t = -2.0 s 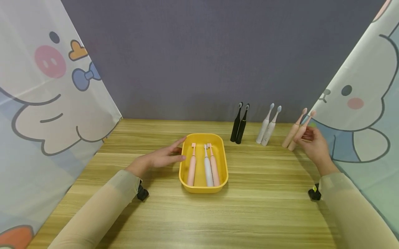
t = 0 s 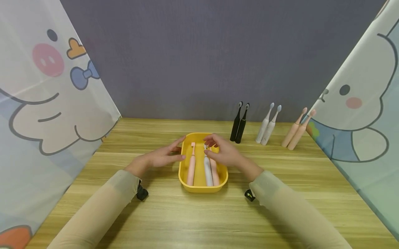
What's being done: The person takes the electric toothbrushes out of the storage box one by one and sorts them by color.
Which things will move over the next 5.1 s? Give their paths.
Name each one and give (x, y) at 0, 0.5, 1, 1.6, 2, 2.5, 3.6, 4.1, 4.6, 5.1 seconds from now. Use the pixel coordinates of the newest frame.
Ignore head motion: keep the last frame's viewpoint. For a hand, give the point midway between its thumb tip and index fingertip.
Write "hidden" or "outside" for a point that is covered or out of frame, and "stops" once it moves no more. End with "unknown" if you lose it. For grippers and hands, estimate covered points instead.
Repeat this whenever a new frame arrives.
pink electric toothbrush: (214, 167) (214, 167) (214, 167) (212, 168) (205, 167) (205, 167) (205, 167) (206, 166) (205, 158) (206, 152)
white electric toothbrush: (208, 167) (208, 167) (208, 167) (205, 167) (198, 167) stops
right hand: (204, 147) (204, 155) (208, 164) (204, 164) (198, 165) (200, 161) (200, 160) (200, 159) (199, 148) (201, 143)

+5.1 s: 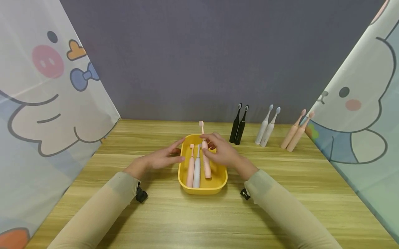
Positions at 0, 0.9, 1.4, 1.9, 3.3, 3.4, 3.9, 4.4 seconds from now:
pink electric toothbrush: (205, 154) (207, 147) (207, 148) (208, 149) (239, 133) (244, 134) (262, 137) (286, 140)
right hand: (201, 145) (206, 138) (205, 143) (206, 147) (239, 133) (244, 134) (264, 136) (289, 141)

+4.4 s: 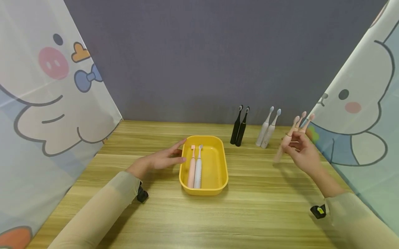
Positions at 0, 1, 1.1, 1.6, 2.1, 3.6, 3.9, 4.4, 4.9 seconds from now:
pink electric toothbrush: (286, 142) (309, 143) (310, 142) (311, 140) (307, 139) stops
right hand: (289, 142) (316, 141) (317, 140) (318, 138) (315, 136) (314, 137) (322, 138) (315, 139) (261, 140)

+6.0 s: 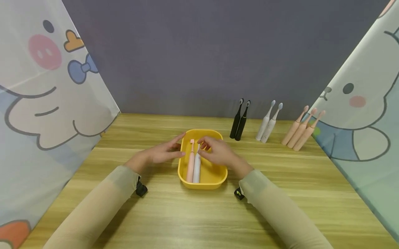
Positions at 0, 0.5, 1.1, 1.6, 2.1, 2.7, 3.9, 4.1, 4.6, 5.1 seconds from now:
white electric toothbrush: (197, 164) (197, 164) (198, 163) (199, 164) (200, 163) (201, 156) (206, 140) stops
right hand: (197, 149) (195, 153) (194, 158) (195, 159) (197, 157) (197, 148) (203, 136) (204, 138) (207, 140) (205, 144)

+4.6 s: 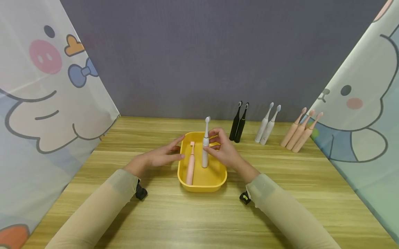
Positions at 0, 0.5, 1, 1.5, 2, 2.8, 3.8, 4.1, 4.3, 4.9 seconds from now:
white electric toothbrush: (206, 145) (206, 145) (206, 145) (205, 145) (204, 145) (211, 139) (254, 129) (265, 132) (271, 132) (281, 133)
right hand: (206, 142) (205, 146) (204, 147) (202, 148) (202, 148) (209, 143) (253, 132) (266, 135) (272, 135) (282, 135)

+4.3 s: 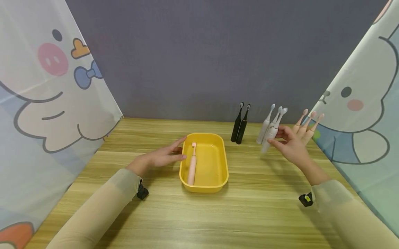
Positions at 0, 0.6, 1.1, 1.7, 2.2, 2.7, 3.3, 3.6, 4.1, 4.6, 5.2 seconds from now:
white electric toothbrush: (272, 133) (282, 134) (280, 134) (278, 132) stops
right hand: (274, 136) (284, 136) (283, 134) (281, 133) (281, 133) (280, 132) (280, 132) (279, 134) (282, 137) (256, 148) (218, 146)

